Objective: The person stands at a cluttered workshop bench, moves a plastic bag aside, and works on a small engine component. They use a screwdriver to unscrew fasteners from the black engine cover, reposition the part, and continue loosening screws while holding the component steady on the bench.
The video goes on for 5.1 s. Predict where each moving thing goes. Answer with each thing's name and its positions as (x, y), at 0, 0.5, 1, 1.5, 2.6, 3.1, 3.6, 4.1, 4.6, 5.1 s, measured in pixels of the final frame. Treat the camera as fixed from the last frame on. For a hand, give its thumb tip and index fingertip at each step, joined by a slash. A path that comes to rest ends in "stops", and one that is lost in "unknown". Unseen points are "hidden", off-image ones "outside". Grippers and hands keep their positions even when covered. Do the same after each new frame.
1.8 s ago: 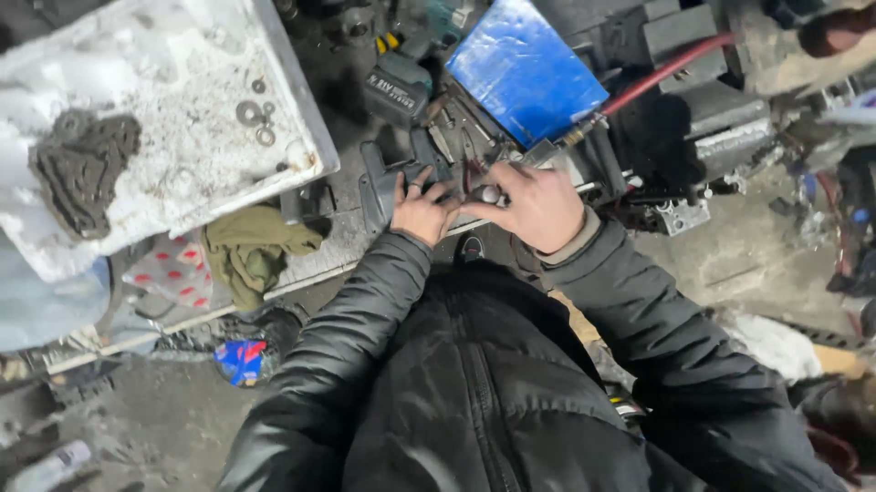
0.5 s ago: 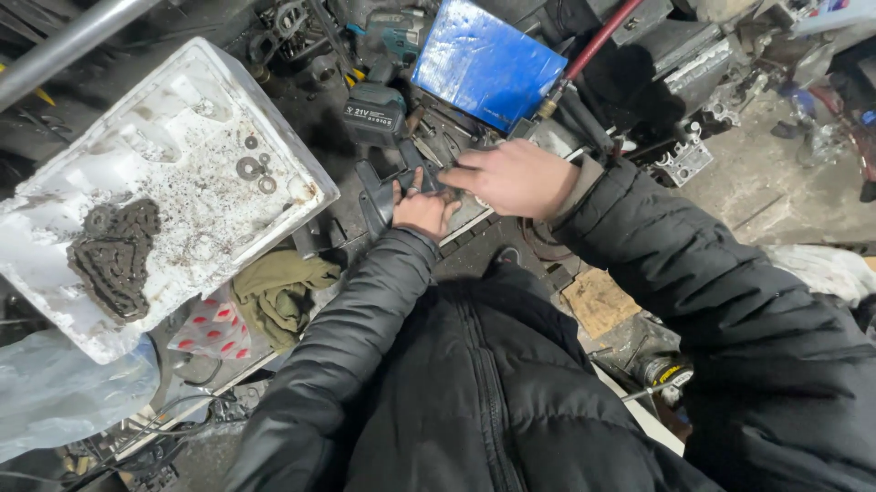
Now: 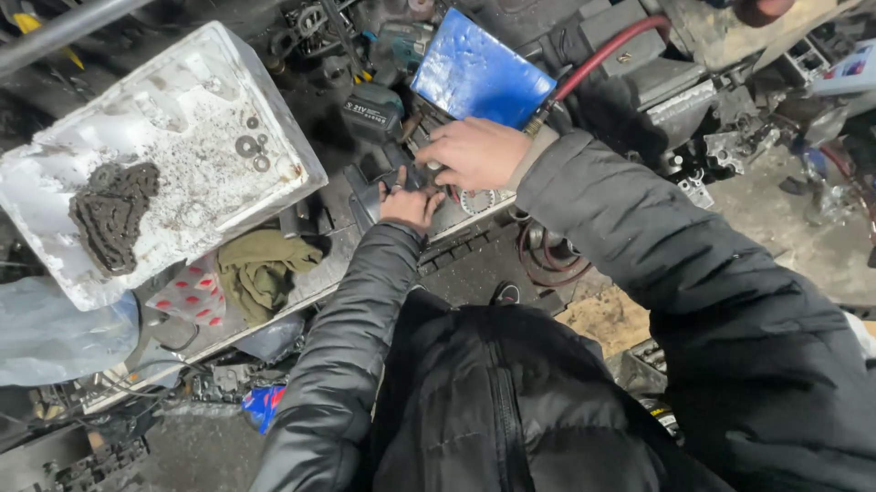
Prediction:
black plastic engine cover: (390, 194) (392, 203) (394, 214) (391, 214) (398, 210) (392, 206) (455, 178) stops
screwdriver with dark amber handle: (433, 171) (431, 168) (429, 166) (422, 166) (425, 157) (421, 160) (475, 207) (564, 209) (557, 222) (551, 232)
left hand: (444, 200)/(438, 193) (441, 188)/(425, 196) (429, 202)/(429, 173) (427, 197)/(428, 188) (434, 192)/(435, 184) (440, 198)/(432, 186) (510, 182)/(506, 182) (596, 174)/(593, 172) (590, 186)/(585, 188) (571, 181)/(573, 171)
right hand: (440, 189)/(428, 164) (431, 182)/(418, 160) (430, 180)/(430, 152) (423, 172)/(432, 139) (422, 176)/(445, 153) (416, 192)/(441, 149) (674, 69)/(679, 48) (702, 45)/(704, 36) (716, 41)/(720, 35) (693, 80)/(683, 79)

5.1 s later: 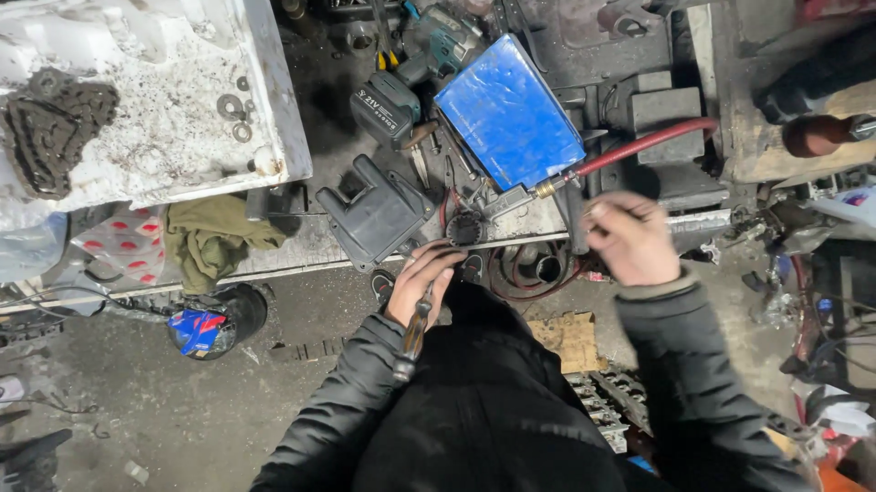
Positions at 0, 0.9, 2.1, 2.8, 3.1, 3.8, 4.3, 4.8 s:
black plastic engine cover: (378, 215) (378, 215) (378, 215) (378, 215) (373, 195) (365, 203) stops
screwdriver with dark amber handle: (419, 320) (259, 329) (299, 289) (298, 257) (309, 254) (322, 253) (331, 254) (370, 193)
left hand: (455, 274)/(462, 263) (287, 277)/(289, 273) (321, 260)/(331, 260) (306, 268)/(313, 266) (317, 263)/(321, 268) (336, 261)/(337, 264) (341, 261)/(341, 262) (316, 263)/(330, 266)
right hand: (601, 210)/(594, 204) (330, 259)/(326, 256) (335, 253)/(340, 245) (366, 148)/(370, 144) (369, 153)/(370, 148) (368, 161)/(373, 161) (366, 151)/(360, 166) (380, 181)/(370, 181)

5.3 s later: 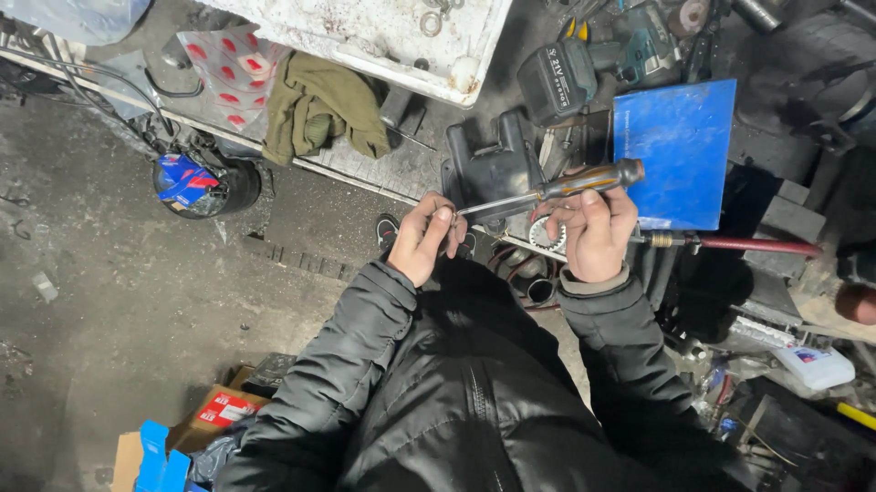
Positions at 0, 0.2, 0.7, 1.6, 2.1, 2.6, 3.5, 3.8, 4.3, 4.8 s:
black plastic engine cover: (493, 169) (493, 169) (493, 169) (476, 159) (463, 154) (461, 145) (462, 142) (466, 141) (480, 144) (483, 146)
screwdriver with dark amber handle: (552, 190) (546, 188) (503, 129) (457, 121) (443, 106) (430, 81) (428, 87) (436, 85) (443, 98) (463, 94)
left hand: (446, 207)/(452, 221) (441, 204)/(448, 218) (433, 162)/(440, 153) (420, 156)/(443, 135) (439, 130)/(437, 98) (441, 129)/(427, 79) (435, 124)/(437, 77) (454, 192)/(409, 117) (463, 186)/(421, 125) (465, 186)/(425, 129)
right hand: (589, 190)/(574, 177) (581, 188)/(568, 174) (511, 138)/(513, 120) (454, 139)/(467, 109) (436, 125)/(461, 96) (431, 96)/(448, 58) (431, 110)/(435, 69) (438, 111)/(427, 69) (439, 107)/(421, 77) (447, 109)/(478, 79)

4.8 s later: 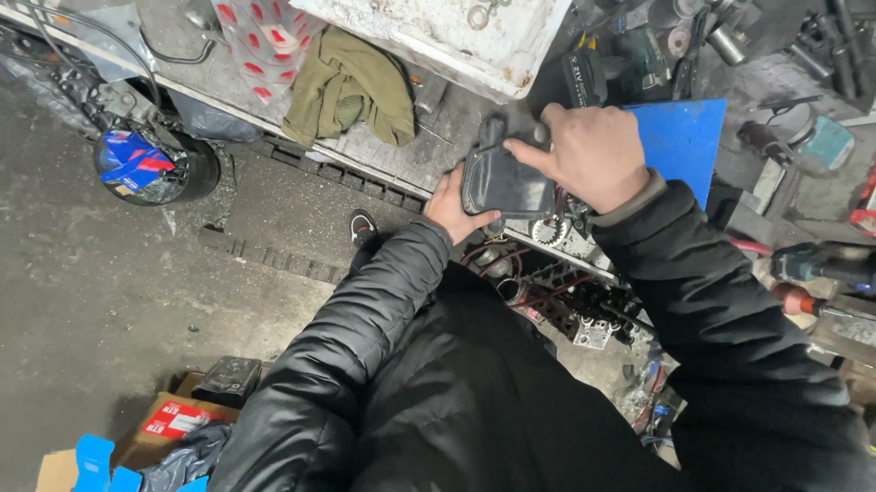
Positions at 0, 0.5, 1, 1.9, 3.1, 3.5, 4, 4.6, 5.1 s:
screwdriver with dark amber handle: (535, 137) (532, 136) (527, 138) (526, 136) (525, 146) (517, 147) (525, 143) (524, 139) (519, 146)
right hand: (519, 149)/(550, 126) (518, 151)/(544, 128) (503, 158)/(531, 112) (513, 156)/(537, 121) (521, 168)/(530, 140) (513, 173)/(517, 137) (516, 163)/(534, 139) (512, 161)/(536, 130) (516, 167)/(533, 138)

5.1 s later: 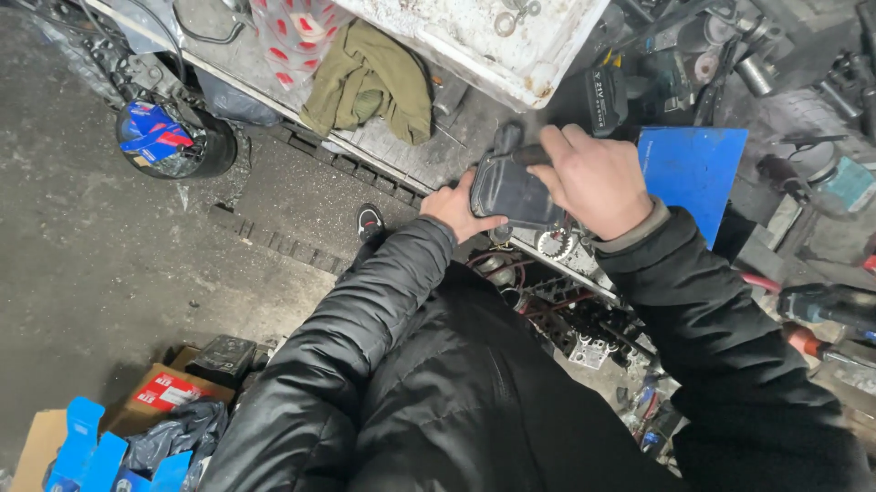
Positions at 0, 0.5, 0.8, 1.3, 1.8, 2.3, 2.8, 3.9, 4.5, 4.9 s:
screwdriver with dark amber handle: (535, 152) (535, 149) (534, 138) (555, 144) (552, 189) (528, 192) stops
left hand: (504, 223)/(470, 165) (504, 224)/(469, 169) (505, 221)/(469, 170) (478, 213)/(483, 181) (481, 213)/(476, 189) (480, 210)/(474, 190) (478, 208)/(470, 188) (477, 206)/(470, 191) (479, 206)/(474, 196) (471, 207)/(470, 199)
right hand: (529, 173)/(550, 145) (520, 170)/(539, 142) (508, 155)/(549, 141) (530, 152)/(563, 135) (554, 190)/(573, 178) (530, 197)/(549, 183) (530, 202)/(550, 186) (532, 195)/(550, 184) (533, 196)/(550, 181) (529, 202)/(545, 185)

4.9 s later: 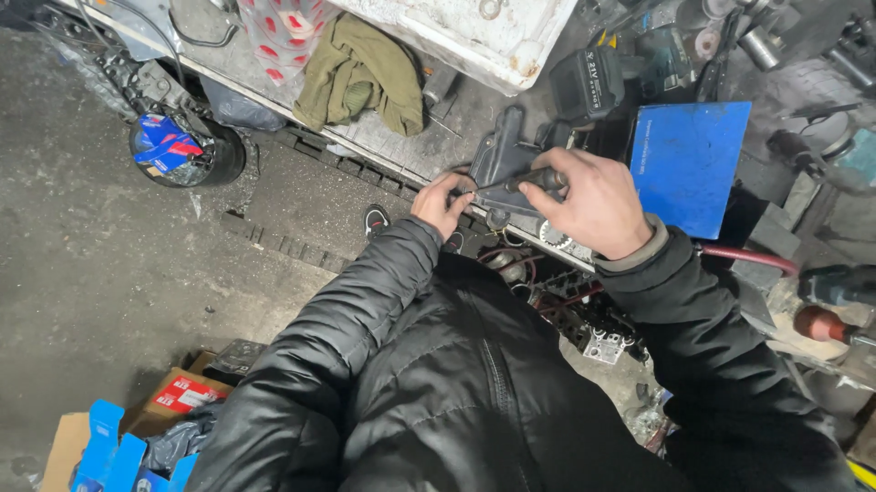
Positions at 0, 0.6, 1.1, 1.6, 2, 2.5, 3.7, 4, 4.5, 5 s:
black plastic engine cover: (516, 168) (523, 165) (523, 163) (523, 168) (522, 169) (523, 174) (502, 158) (507, 152) (525, 160) (525, 160)
screwdriver with dark amber handle: (524, 182) (522, 203) (517, 199) (523, 192) (522, 199) (518, 199) (530, 237) (599, 230) (643, 196) (661, 210)
left hand: (471, 197)/(470, 188) (475, 195)/(473, 186) (480, 208)/(479, 187) (484, 201)/(481, 187) (484, 201)/(480, 187) (485, 200)/(479, 189) (458, 205)/(486, 136) (461, 203)/(475, 157) (524, 99)/(510, 88) (507, 77)/(508, 52)
right hand: (526, 188)/(542, 170) (524, 224)/(525, 197) (523, 220)/(527, 193) (503, 193)/(546, 175) (516, 209)/(547, 189) (512, 217)/(535, 187) (530, 251)/(542, 224) (599, 230)/(618, 229) (678, 178)/(672, 183) (696, 197)/(687, 202)

